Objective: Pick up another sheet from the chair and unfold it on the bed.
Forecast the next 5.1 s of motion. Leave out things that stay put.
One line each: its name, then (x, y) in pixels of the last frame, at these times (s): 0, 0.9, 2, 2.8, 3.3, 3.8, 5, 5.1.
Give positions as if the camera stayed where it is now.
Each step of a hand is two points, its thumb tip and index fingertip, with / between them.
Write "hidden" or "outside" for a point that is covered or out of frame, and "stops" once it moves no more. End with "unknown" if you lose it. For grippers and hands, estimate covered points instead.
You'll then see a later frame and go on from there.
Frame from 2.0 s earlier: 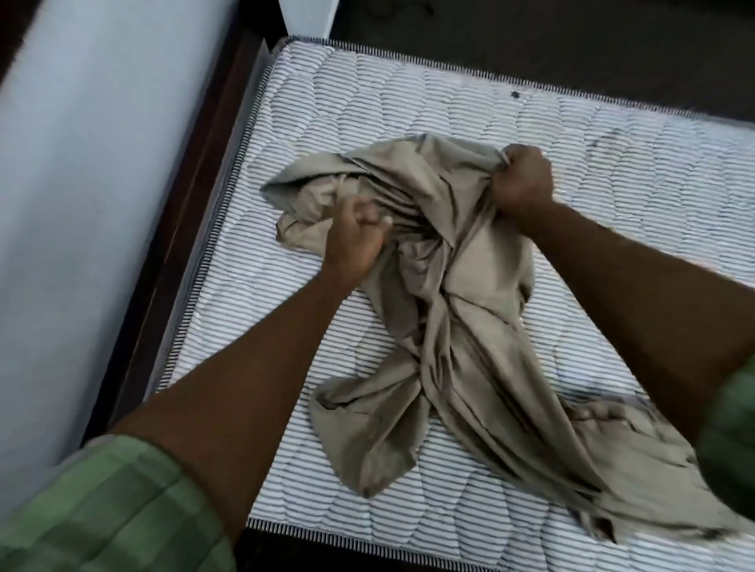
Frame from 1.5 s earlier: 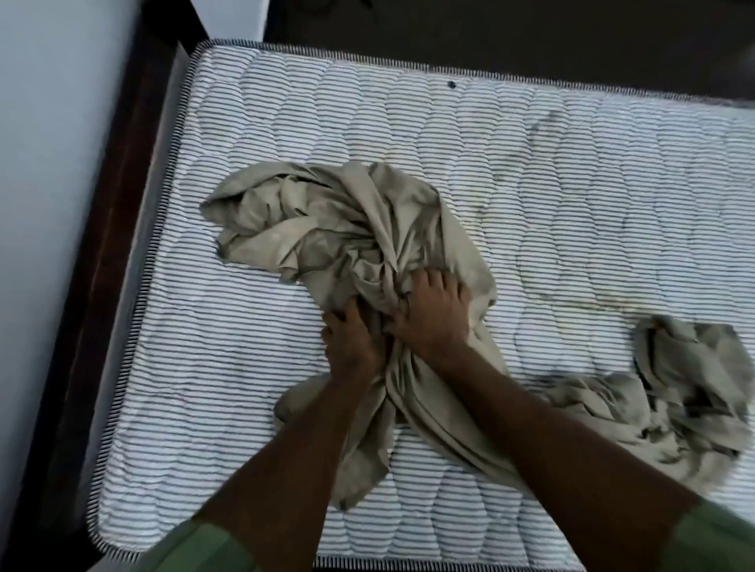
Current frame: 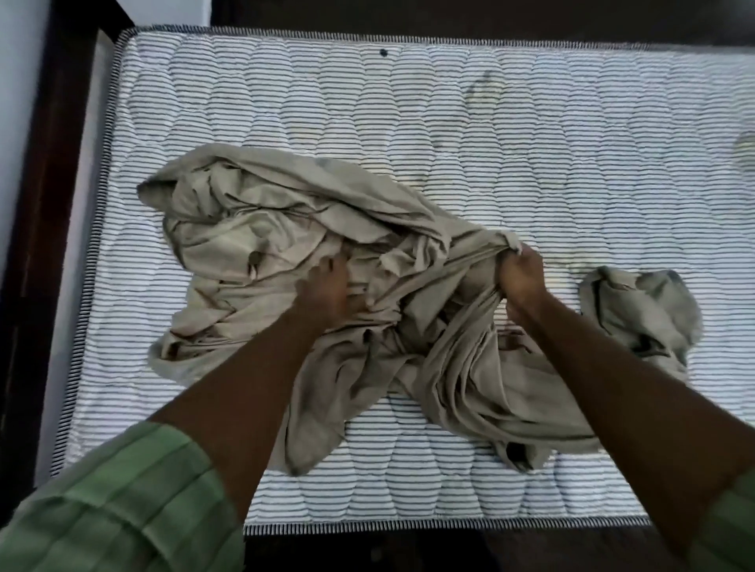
beige bed sheet: (395, 307) (407, 291) (416, 299) (422, 290) (366, 356) (338, 361) (267, 323) (248, 329)
left hand: (370, 302)/(341, 257) (334, 271)/(344, 251) (308, 297)/(303, 280) (352, 416)/(338, 389) (186, 512)/(170, 503) outside/(98, 563) (92, 331)/(102, 330) (100, 332)/(96, 318)
right hand: (499, 249)/(485, 248) (442, 328)/(449, 307) (488, 360)/(504, 373) (361, 408)/(367, 377) (233, 546)/(254, 549) outside (104, 283)/(69, 246) (70, 281)/(43, 238)

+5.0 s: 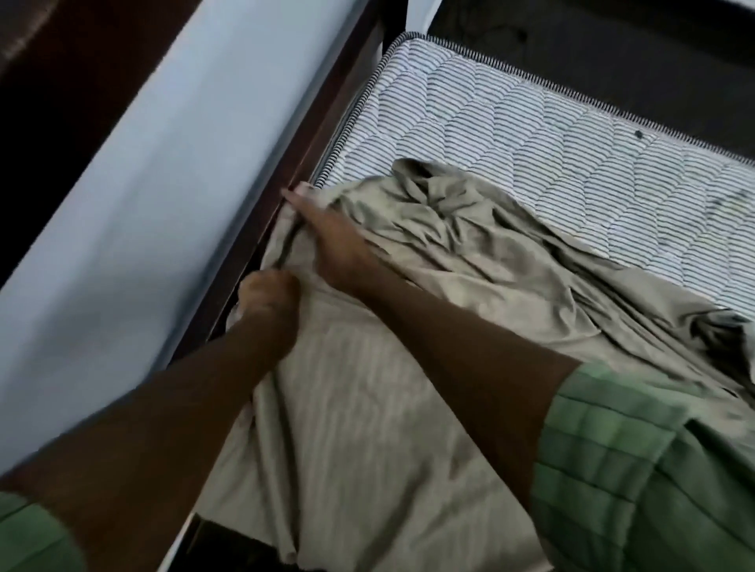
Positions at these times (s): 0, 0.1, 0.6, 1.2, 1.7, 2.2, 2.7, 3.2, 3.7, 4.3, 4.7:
beige bed sheet: (448, 354) (431, 353) (441, 327) (470, 244) (468, 239) (471, 239) (479, 248) (479, 236) (514, 258) (589, 310) (580, 326)
left hand: (277, 291)/(278, 292) (282, 294)/(277, 278) (392, 214)/(383, 189) (394, 153)/(392, 117) (416, 101)/(425, 63) (412, 135)/(398, 127) (441, 135)/(419, 132) (417, 98)/(425, 25) (520, 194)/(538, 186) (625, 263)/(629, 241) (622, 346)/(628, 323)
right hand: (320, 253)/(300, 204) (302, 240)/(289, 189) (436, 204)/(444, 205) (478, 173)/(500, 154) (453, 151)/(456, 147) (444, 181)/(461, 161) (456, 184)/(465, 195) (462, 173)/(463, 148) (623, 218)/(662, 202) (692, 238)/(699, 210) (682, 376)/(705, 351)

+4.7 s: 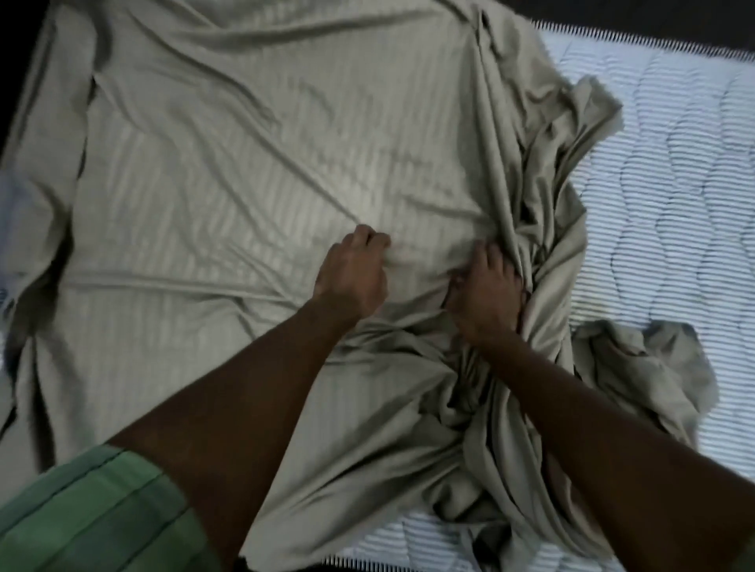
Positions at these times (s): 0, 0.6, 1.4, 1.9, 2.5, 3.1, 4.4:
beige bed sheet: (342, 259) (311, 370) (329, 417) (426, 392) (491, 449) (589, 534) (580, 476)
left hand: (377, 270)/(385, 244) (375, 556)/(366, 514) (438, 557)/(437, 542) (599, 525)/(553, 473) (679, 513)/(655, 468) outside outside
right hand: (456, 284)/(478, 251) (424, 538)/(411, 506) (505, 499)/(553, 451) (637, 433)/(628, 413) (704, 525)/(661, 475) outside outside

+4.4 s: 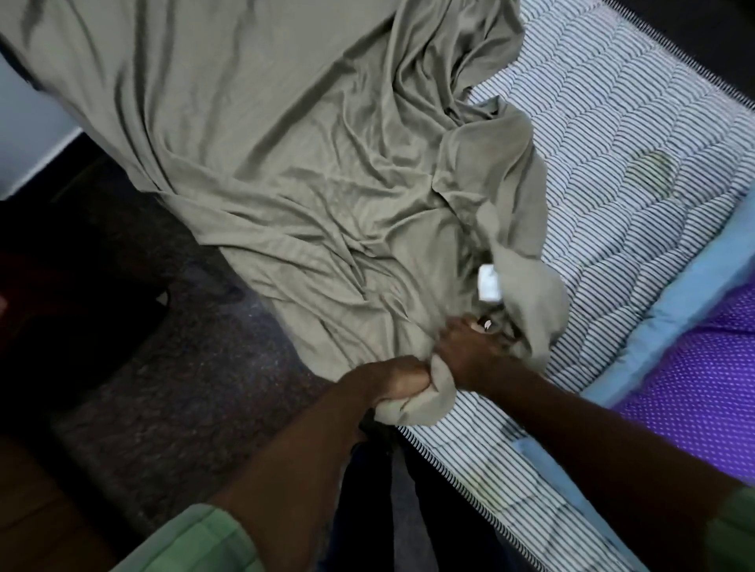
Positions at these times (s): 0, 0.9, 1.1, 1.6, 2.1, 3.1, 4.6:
beige bed sheet: (330, 177) (363, 156) (387, 163) (420, 113) (487, 91) (472, 143) (382, 169)
left hand: (431, 380)/(429, 386) (463, 194)/(462, 186) (505, 188)/(495, 172) (518, 165)/(528, 134) (573, 153)/(594, 123) (548, 202)/(556, 186) (303, 289)/(310, 293)
right hand: (449, 353)/(451, 351) (498, 246)/(513, 241) (611, 237)/(627, 255) (552, 168)/(553, 180) (640, 160)/(710, 142) (582, 225)/(603, 196) (318, 299)/(324, 303)

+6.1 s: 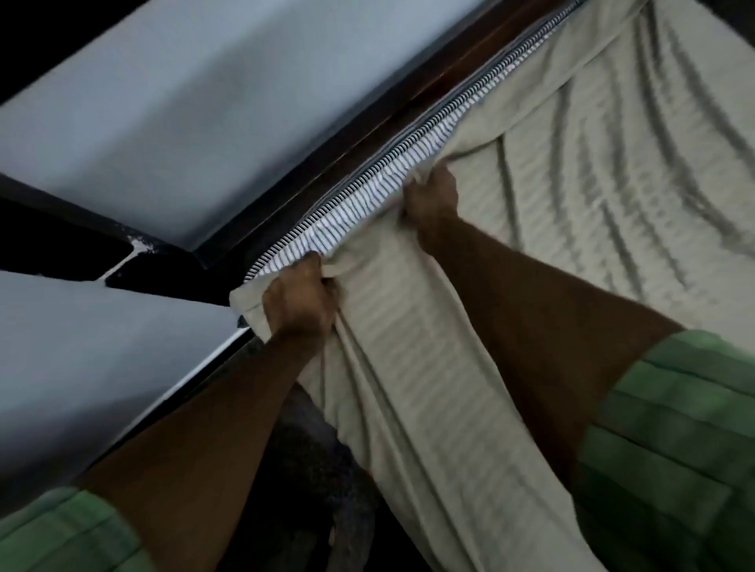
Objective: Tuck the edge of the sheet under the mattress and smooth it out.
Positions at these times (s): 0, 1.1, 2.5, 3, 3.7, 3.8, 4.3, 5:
beige bed sheet: (531, 236) (501, 298) outside outside hidden hidden hidden hidden
left hand: (330, 277)/(321, 269) (254, 314)/(253, 330) outside outside outside outside outside outside
right hand: (411, 182)/(412, 179) (276, 373)/(283, 355) outside outside outside outside outside unknown

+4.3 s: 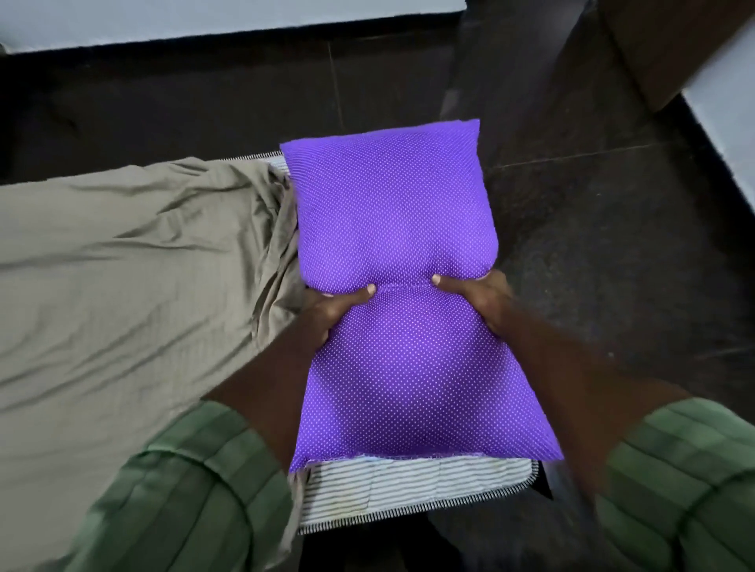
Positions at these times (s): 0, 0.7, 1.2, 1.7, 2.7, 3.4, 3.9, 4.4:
beige bed sheet: (136, 307) (136, 307) (136, 307) outside (332, 570) (417, 519) (471, 456) (506, 482)
purple dotted pillow: (403, 295) (144, 293) (67, 315) (199, 444) (199, 444) (199, 444) hidden hidden
light blue pillow: (285, 464) (167, 465) (236, 415) stops
left hand: (376, 288)/(337, 282) (46, 278)/(29, 280) (123, 381)/(118, 331) (278, 483)/(259, 471) (407, 517)/(396, 509) (466, 462)/(436, 439) (470, 465)/(464, 490) (456, 484)/(456, 444)
right hand: (433, 277)/(464, 271) (126, 294)/(199, 268) (194, 370)/(203, 330) (288, 436)/(281, 422) (446, 454)/(416, 432) (473, 437)/(480, 423) (488, 424)/(484, 409) (514, 431)/(508, 403)

